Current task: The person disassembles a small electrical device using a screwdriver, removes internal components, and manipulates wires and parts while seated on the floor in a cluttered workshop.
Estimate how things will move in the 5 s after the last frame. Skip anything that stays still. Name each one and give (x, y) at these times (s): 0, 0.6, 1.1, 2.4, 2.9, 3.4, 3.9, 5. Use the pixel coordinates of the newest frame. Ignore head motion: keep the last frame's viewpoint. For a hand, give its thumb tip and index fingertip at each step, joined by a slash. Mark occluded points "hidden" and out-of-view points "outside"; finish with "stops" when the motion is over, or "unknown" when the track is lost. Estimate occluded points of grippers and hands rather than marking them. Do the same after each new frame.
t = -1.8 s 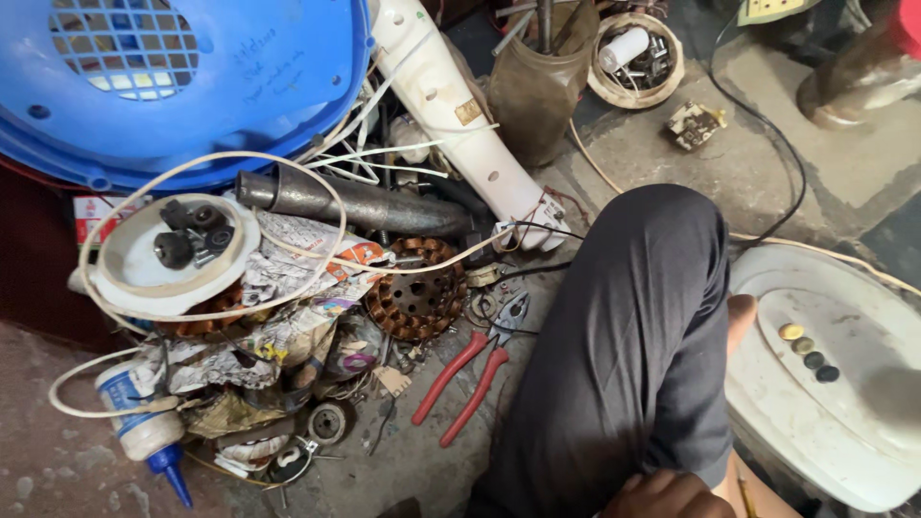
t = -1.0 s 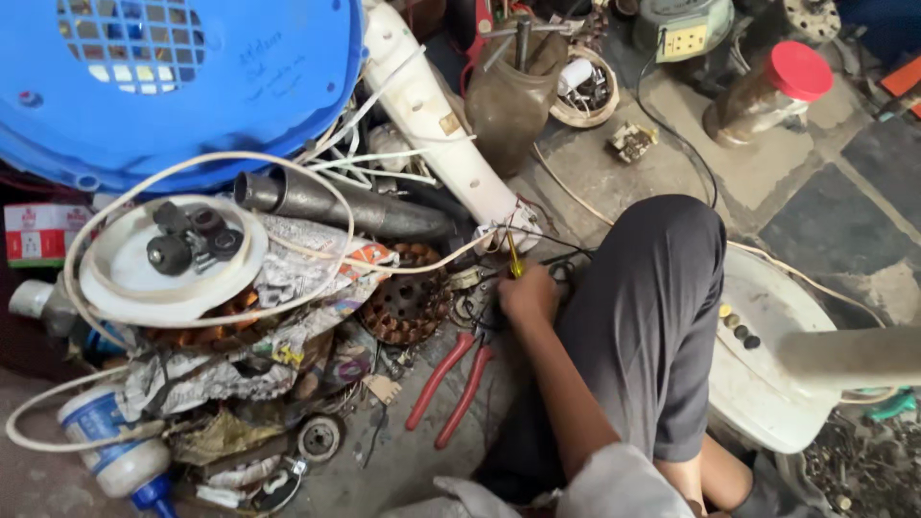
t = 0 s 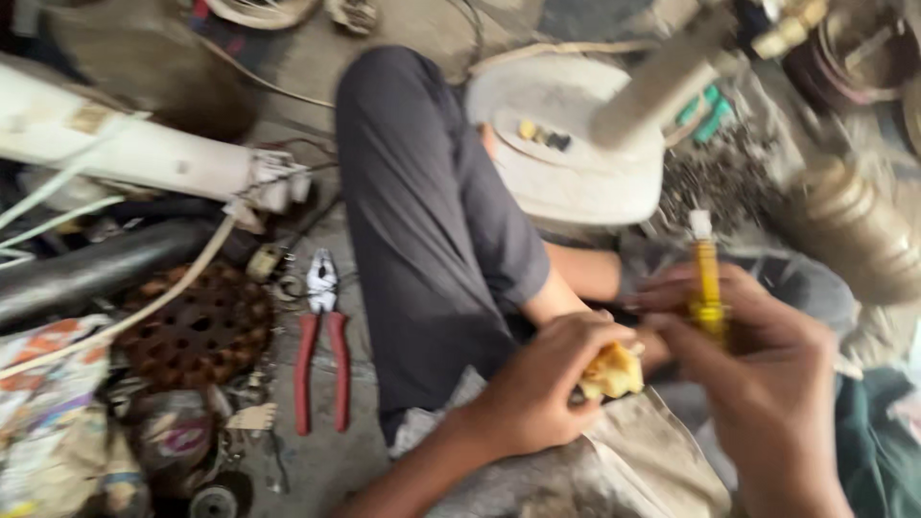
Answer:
yellow screwdriver: (707, 288) (795, 407) (881, 451) (753, 333) (685, 405) (685, 414) (684, 417) (658, 428)
yellow and cream plastic fan gearbox: (610, 371) (653, 438) (706, 451) (647, 396) (572, 384) (564, 377) (567, 385) (572, 396)
left hand: (596, 404)/(610, 343) (659, 493)/(660, 414) (695, 516)/(708, 427) (647, 446)/(643, 343) (603, 420)/(591, 365) (593, 405)/(585, 357) (600, 420)/(591, 373) (595, 427)/(587, 381)
right hand: (648, 329)/(644, 303) (723, 424)/(771, 387) (776, 440)/(847, 418) (734, 352)/(703, 342) (678, 428)/(667, 364) (680, 436)/(688, 395) (685, 433)/(692, 411) (658, 449)/(656, 421)

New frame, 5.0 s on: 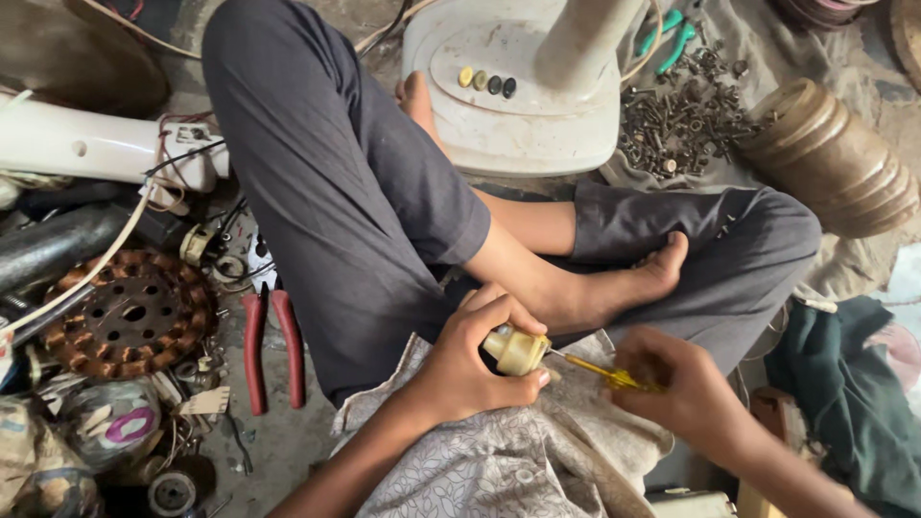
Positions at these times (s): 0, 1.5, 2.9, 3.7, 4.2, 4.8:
yellow screwdriver: (612, 376) (614, 388) (604, 388) (616, 389) (728, 431) (728, 431)
yellow and cream plastic fan gearbox: (517, 351) (522, 353) (520, 351) (516, 346) (550, 326) (614, 289)
left hand: (540, 380)/(531, 335) (543, 380)/(534, 339) (542, 378)/(533, 336) (543, 371)/(534, 327) (542, 332)/(525, 256) (643, 351)/(555, 205)
right hand: (612, 396)/(610, 370) (609, 383)/(594, 398) (604, 373)/(602, 400) (620, 357)/(613, 403) (754, 361)/(754, 352) (643, 306)/(651, 286)

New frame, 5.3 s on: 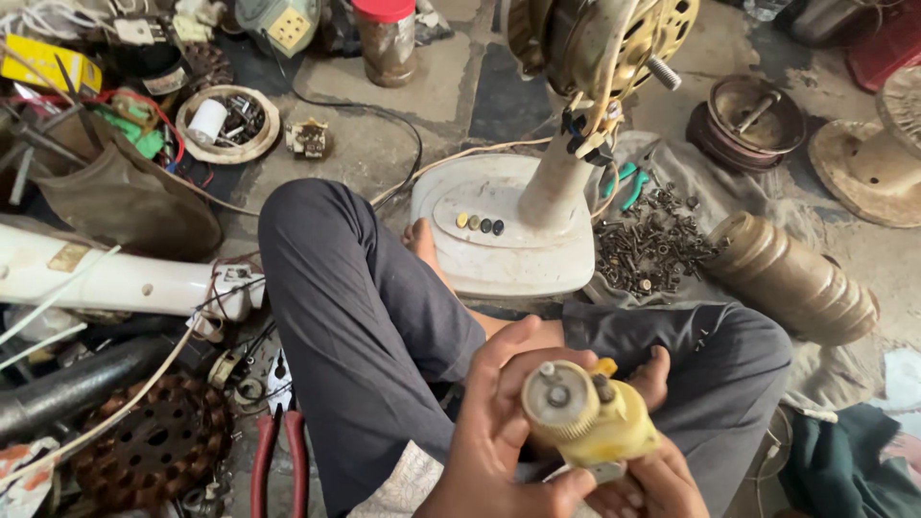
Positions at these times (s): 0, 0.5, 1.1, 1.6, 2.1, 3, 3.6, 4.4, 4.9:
yellow and cream plastic fan gearbox: (590, 414) (615, 361) (641, 304) (613, 325) (599, 369) hidden hidden (598, 515) (597, 500)
black wired fan capacitor: (596, 152) (596, 152) (596, 152) (596, 152) (596, 152) (596, 152) (550, 171) (605, 190) (582, 177)
left hand: (573, 481)/(520, 334) (544, 295)/(531, 202) outside unknown

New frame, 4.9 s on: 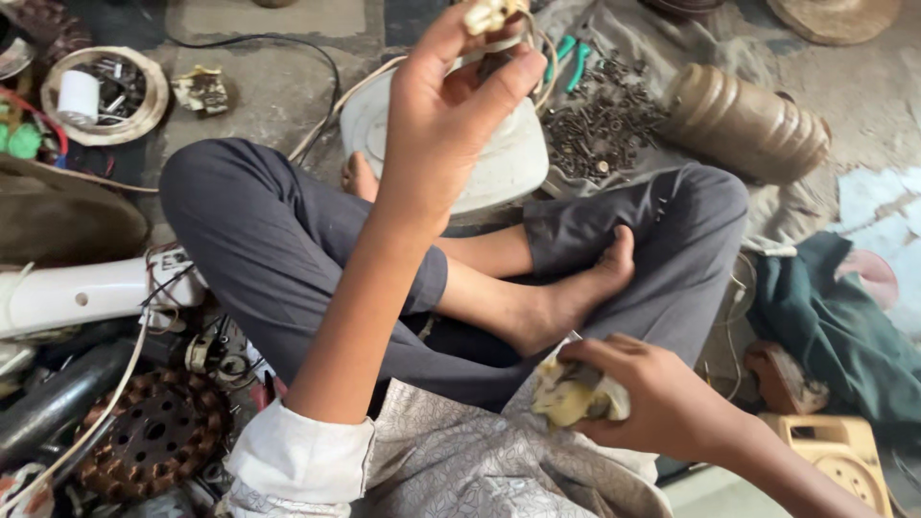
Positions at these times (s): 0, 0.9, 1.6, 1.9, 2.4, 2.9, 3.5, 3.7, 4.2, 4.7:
yellow screwdriver: (720, 438) (720, 438) (720, 438) (720, 438) (752, 344) (506, 264) (506, 261) (493, 253) (471, 248) (493, 253)
yellow and cream plastic fan gearbox: (576, 394) (577, 253) (500, 246) (463, 279) (446, 282) stops
black wired fan capacitor: (499, 60) (557, 73) (504, 35) stops
left hand: (529, 70)/(518, 30) (514, 87)/(531, 41) (540, 299)/(481, 193) (506, 307)/(449, 236) (478, 305)/(433, 242) (484, 308)/(448, 251) (483, 310)/(449, 255) (484, 309)/(452, 254) (479, 297)/(451, 247) (483, 296)/(461, 250)
right hand: (584, 430)/(560, 351) (575, 292)/(618, 222) (586, 301)/(598, 234) (688, 403)/(724, 403) (733, 356)/(737, 359) (541, 278)/(521, 247) (532, 261)/(516, 252) (521, 250)/(529, 262) (524, 250)/(528, 228) (525, 260)/(537, 252)

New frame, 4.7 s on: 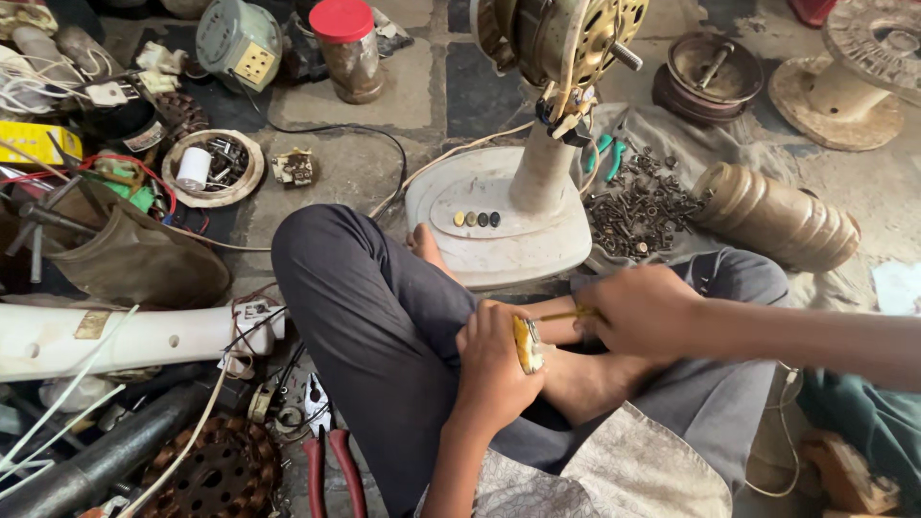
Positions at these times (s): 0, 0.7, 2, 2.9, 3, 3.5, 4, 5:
yellow screwdriver: (578, 314) (580, 306) (585, 354) (596, 337) (589, 336) (580, 320) (549, 329) (580, 294)
left hand: (542, 361)/(525, 315) (537, 364)/(532, 319) (538, 364)/(529, 309) (539, 363)/(525, 305) (540, 363)/(524, 302) (535, 362)/(515, 295) (541, 366)/(513, 294) (544, 361)/(518, 305)
right hand: (582, 328)/(593, 321) (592, 324)/(586, 300) (593, 351)/(609, 377) (596, 349)/(595, 326) (596, 344)/(594, 330) (564, 328)/(565, 309) (537, 336)/(539, 310) (555, 323)/(552, 310)

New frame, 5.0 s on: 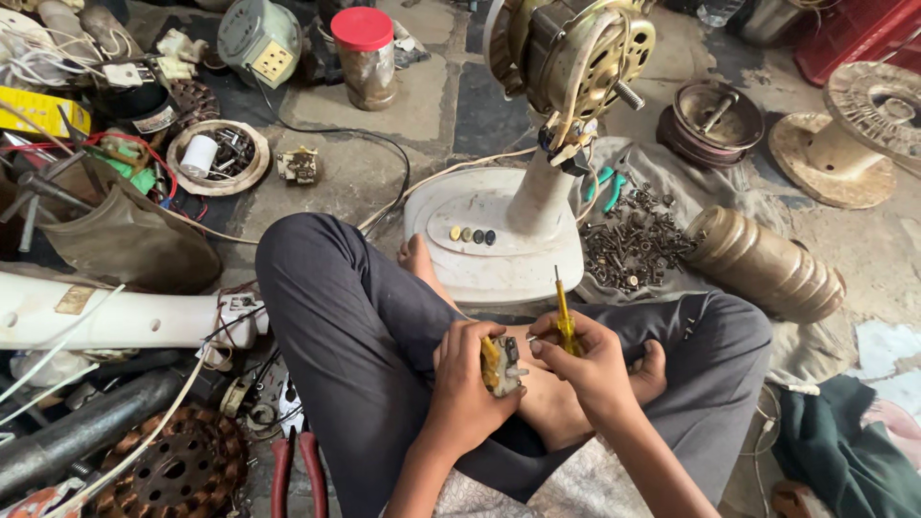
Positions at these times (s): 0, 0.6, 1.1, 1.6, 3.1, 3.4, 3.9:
yellow screwdriver: (566, 322) (622, 248) (629, 218) (650, 218) (670, 199) (672, 200) (667, 194)
yellow and cream plastic fan gearbox: (501, 366) (543, 342) (553, 298) stops
black wired fan capacitor: (574, 165) (574, 165) (568, 170) (599, 180) (597, 172) stops
left hand: (523, 387)/(502, 327) (548, 311)/(550, 285) (560, 175)/(540, 128) (570, 185)/(552, 147) (587, 199)/(576, 170) stops
right hand: (538, 349)/(537, 335) (582, 267)/(585, 256) (591, 227)/(590, 213) (617, 217)/(613, 204) (621, 205)/(630, 191) (623, 207)/(637, 192) (611, 199)/(632, 183)

